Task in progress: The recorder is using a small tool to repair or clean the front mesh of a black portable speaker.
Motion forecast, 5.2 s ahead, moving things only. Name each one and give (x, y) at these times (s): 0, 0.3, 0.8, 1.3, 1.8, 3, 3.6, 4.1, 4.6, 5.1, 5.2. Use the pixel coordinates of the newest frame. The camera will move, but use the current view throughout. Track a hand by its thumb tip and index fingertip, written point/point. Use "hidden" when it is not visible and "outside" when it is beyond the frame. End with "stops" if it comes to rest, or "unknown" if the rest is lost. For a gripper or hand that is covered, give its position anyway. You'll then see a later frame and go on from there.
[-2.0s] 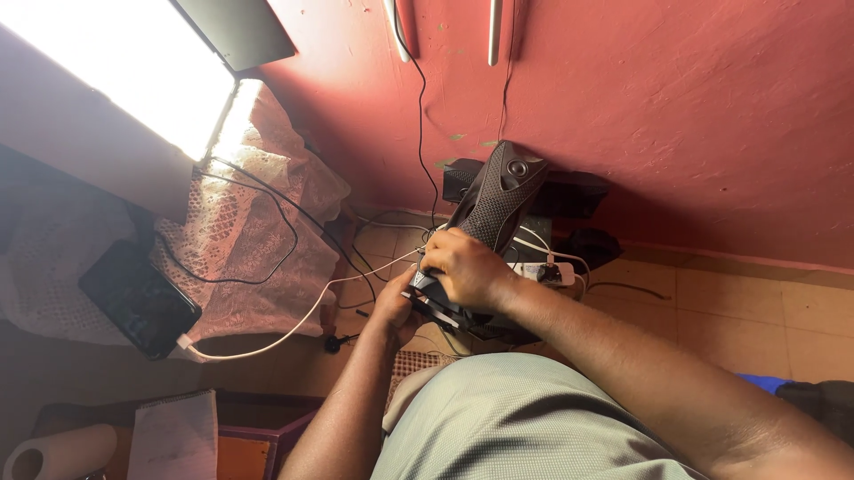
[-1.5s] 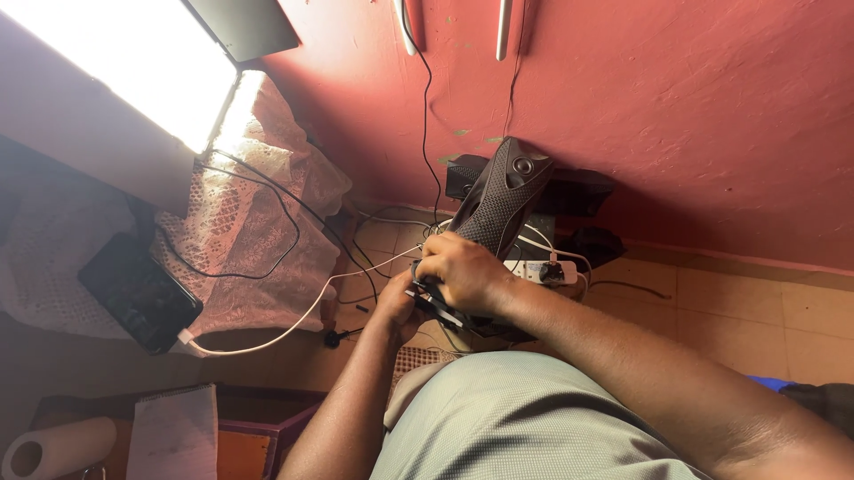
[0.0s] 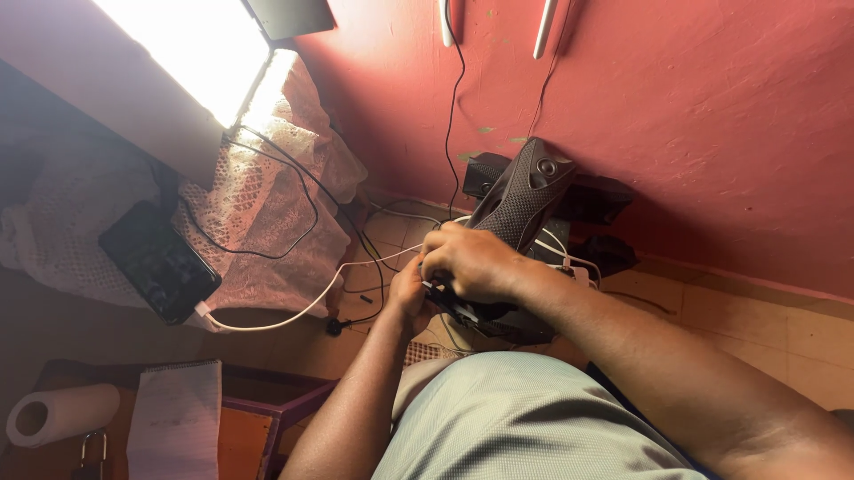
dark cleaning cloth: hidden hidden (515, 270) (515, 270) (519, 268) (527, 268) (521, 260) (544, 250) (542, 243) (546, 239) (550, 232)
left hand: (425, 254)/(444, 256) (425, 247)/(448, 260) (438, 251)/(453, 265) (437, 252)/(456, 262) (437, 247)/(462, 264) (475, 291)/(475, 247) (477, 290)/(480, 250) (479, 286)/(477, 247) stops
right hand: (446, 280)/(427, 276) (457, 272)/(441, 266) (494, 228)/(474, 230) (471, 230)/(461, 233) (482, 220)/(473, 218) (512, 224)/(498, 223) (500, 230)/(489, 225) (522, 203)/(511, 204) (519, 204)/(506, 204) (516, 201)/(507, 201) (526, 184)/(515, 185)

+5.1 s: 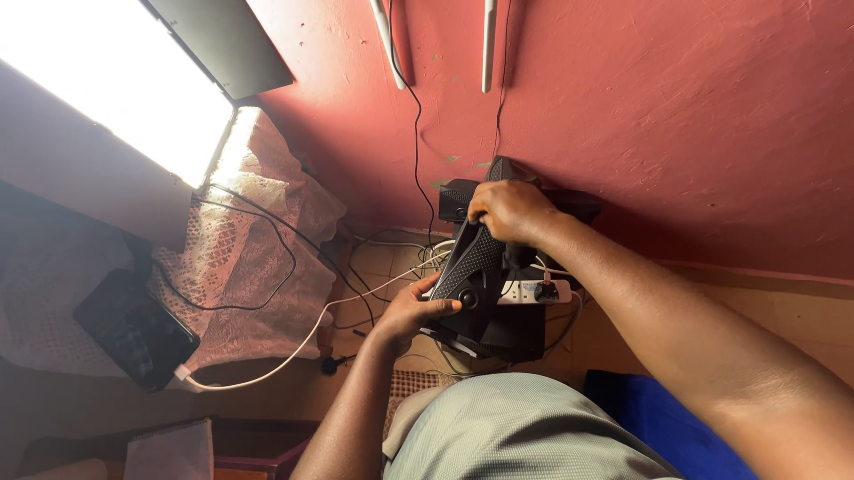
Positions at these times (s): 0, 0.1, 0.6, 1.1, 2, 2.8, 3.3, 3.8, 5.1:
dark cleaning cloth: (516, 252) (519, 245) (515, 252) (513, 264) (487, 316) (489, 309) (488, 316) (485, 317) (490, 299)
right hand: (483, 219)/(475, 221) (490, 202)/(481, 204) (489, 214)/(478, 216) (486, 232)/(474, 231) (453, 266)/(444, 264) (464, 263)/(449, 265) (458, 278)/(439, 275) (458, 272)/(440, 269) (465, 251)/(455, 248)

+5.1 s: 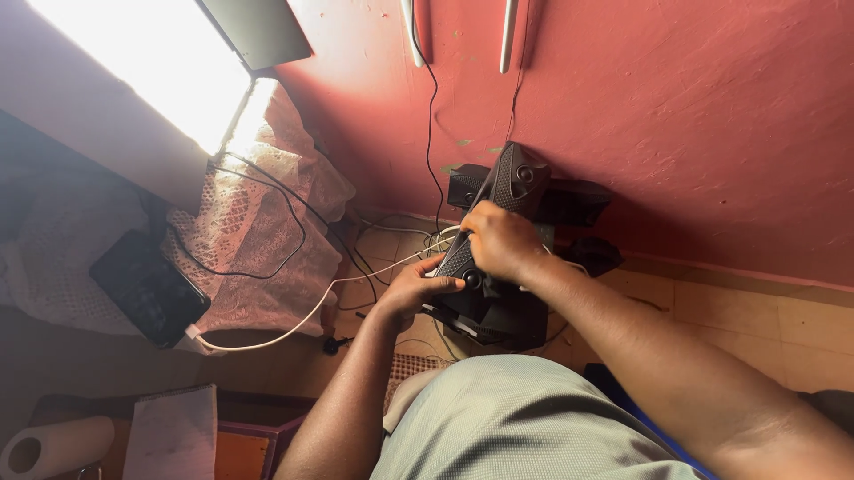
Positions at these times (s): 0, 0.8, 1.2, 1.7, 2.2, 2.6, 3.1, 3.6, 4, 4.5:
dark cleaning cloth: (498, 284) (501, 283) (503, 262) (498, 276) (495, 281) (495, 287) (488, 307) (517, 271) (523, 262) (511, 290)
right hand: (475, 234)/(466, 231) (485, 234)/(466, 232) (498, 216)/(479, 209) (488, 229)/(472, 222) (478, 238)/(466, 230) (480, 234)/(465, 230) (462, 267)/(449, 256) (497, 223)/(482, 218) (514, 212)/(493, 217) (496, 236)/(478, 231)

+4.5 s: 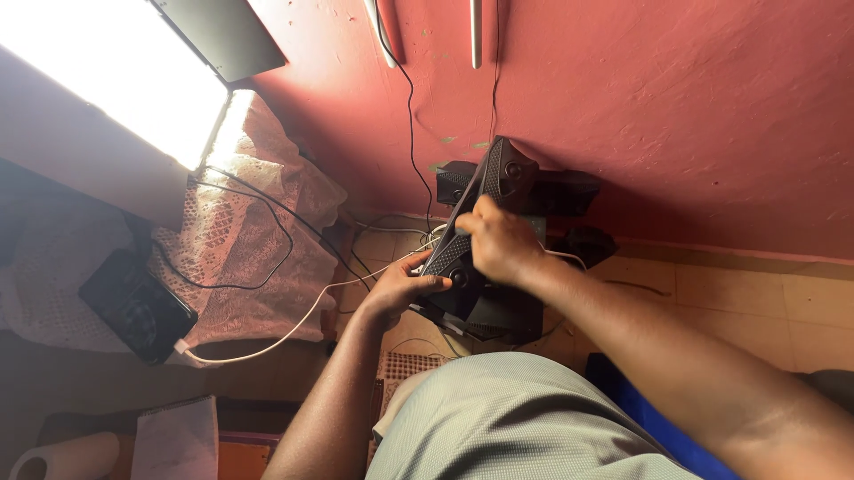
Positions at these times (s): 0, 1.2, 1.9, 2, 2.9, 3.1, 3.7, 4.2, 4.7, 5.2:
dark cleaning cloth: (496, 287) (491, 283) (485, 306) (477, 307) (484, 288) (481, 296) (482, 310) (488, 296) (485, 305) (471, 318)
left hand: (445, 285)/(448, 252) (437, 274)/(447, 264) (425, 254)/(442, 269) (422, 255)/(441, 267) (424, 253)/(440, 264) (423, 253)/(439, 266) (422, 254)/(437, 266) stops
right hand: (478, 233)/(460, 230) (477, 231)/(457, 226) (456, 260)/(446, 247) (439, 267)/(438, 254) (464, 242)/(456, 240) (448, 262)/(444, 253) (449, 268)/(446, 259) (466, 259)/(462, 259) (453, 260)/(454, 251) (449, 289)/(445, 281)

